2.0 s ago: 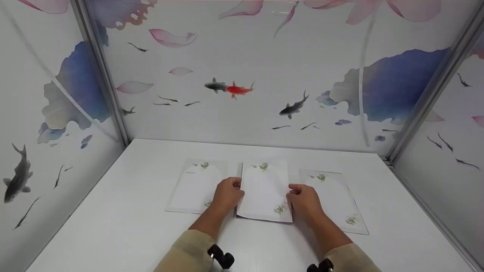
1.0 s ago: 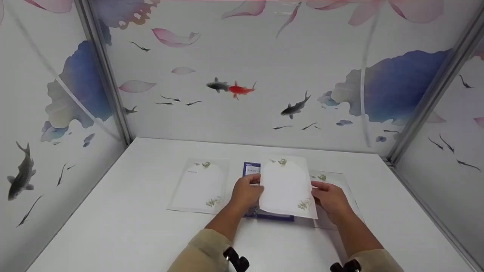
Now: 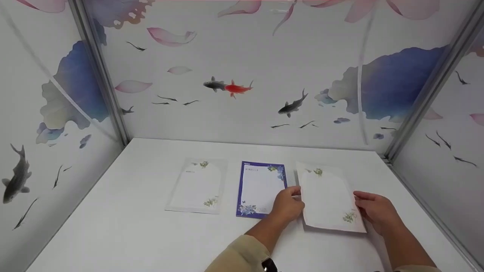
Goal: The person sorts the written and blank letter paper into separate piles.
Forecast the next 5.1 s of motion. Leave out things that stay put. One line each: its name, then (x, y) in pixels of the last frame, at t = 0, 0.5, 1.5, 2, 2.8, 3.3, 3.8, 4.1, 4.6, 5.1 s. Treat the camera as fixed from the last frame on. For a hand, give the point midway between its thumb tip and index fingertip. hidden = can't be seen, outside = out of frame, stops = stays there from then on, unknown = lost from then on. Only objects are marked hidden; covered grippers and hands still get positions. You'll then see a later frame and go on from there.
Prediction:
left hand: (305, 195) (309, 198) (298, 187) (264, 174) (246, 174) (257, 197) (257, 200) (257, 200) (256, 197) (256, 194)
right hand: (356, 196) (359, 199) (345, 189) (314, 180) (286, 178) (277, 201) unknown

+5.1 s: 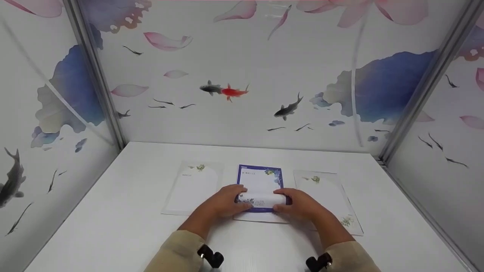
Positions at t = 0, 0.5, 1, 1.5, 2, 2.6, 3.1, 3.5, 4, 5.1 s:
blue-bordered written letter paper: (261, 190) (261, 190) (261, 192) (260, 188) (247, 181) (210, 181) (196, 189) stops
left hand: (252, 197) (252, 197) (245, 186) (242, 186) (225, 180) (189, 180) (175, 183) (175, 182) (208, 176) (248, 181)
right hand: (276, 200) (276, 200) (284, 190) (287, 187) (274, 182) (239, 182) (225, 187) (227, 186) (255, 178) (285, 182)

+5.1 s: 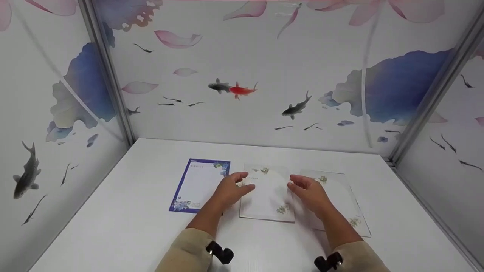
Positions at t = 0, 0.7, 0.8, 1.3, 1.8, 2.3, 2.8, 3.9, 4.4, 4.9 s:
written white floral letter paper: (267, 193) (267, 193) (267, 193) (267, 192) (267, 188) (266, 187) (267, 188) (255, 178) (227, 181) (206, 184)
left hand: (255, 179) (260, 198) (260, 199) (259, 201) (257, 198) (256, 198) (249, 184) (235, 177) (207, 178) (186, 180)
right hand: (292, 181) (281, 202) (281, 203) (282, 205) (283, 202) (286, 204) (292, 189) (284, 184) (256, 183) (235, 185)

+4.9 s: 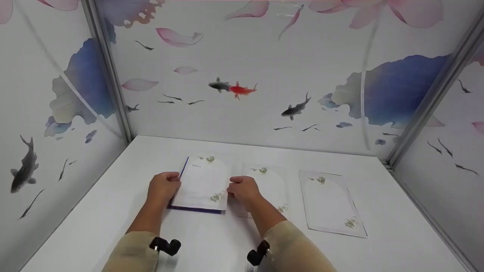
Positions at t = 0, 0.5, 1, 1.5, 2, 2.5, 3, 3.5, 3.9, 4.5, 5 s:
left hand: (184, 178) (180, 180) (181, 177) (208, 174) (238, 176) (250, 177) (257, 189) (257, 203) (257, 203) (254, 194) (254, 193)
right hand: (233, 184) (230, 187) (234, 185) (254, 180) (282, 179) (296, 180) (283, 193) (279, 208) (279, 208) (283, 199) (283, 198)

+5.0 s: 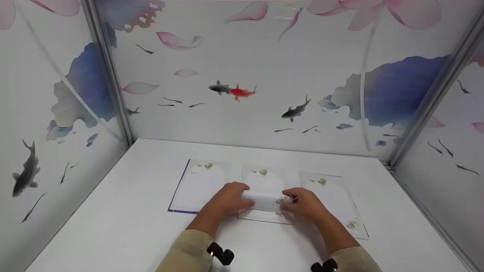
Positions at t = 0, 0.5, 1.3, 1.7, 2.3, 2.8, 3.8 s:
blank white floral letter paper: (266, 190) (267, 192) (275, 185) (299, 186) (331, 197) (331, 204) (332, 204)
left hand: (255, 195) (250, 186) (253, 183) (274, 187) (307, 196) (309, 201) (287, 185)
right hand: (284, 200) (292, 191) (302, 187) (326, 191) (359, 201) (362, 206) (328, 189)

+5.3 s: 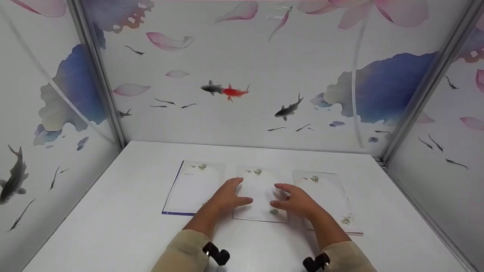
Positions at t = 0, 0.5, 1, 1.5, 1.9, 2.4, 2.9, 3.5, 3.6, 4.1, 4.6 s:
blank white floral letter paper: (260, 193) (260, 193) (260, 193) (258, 190) (258, 188) (259, 189) (261, 195) (261, 195) (262, 194) (280, 189) (310, 196)
left hand: (251, 189) (251, 197) (251, 198) (250, 195) (248, 193) (247, 190) (244, 186) (244, 187) (244, 186) (262, 183) (290, 191)
right hand: (275, 194) (275, 204) (275, 205) (276, 201) (280, 199) (281, 196) (288, 192) (289, 192) (290, 192) (309, 189) (338, 195)

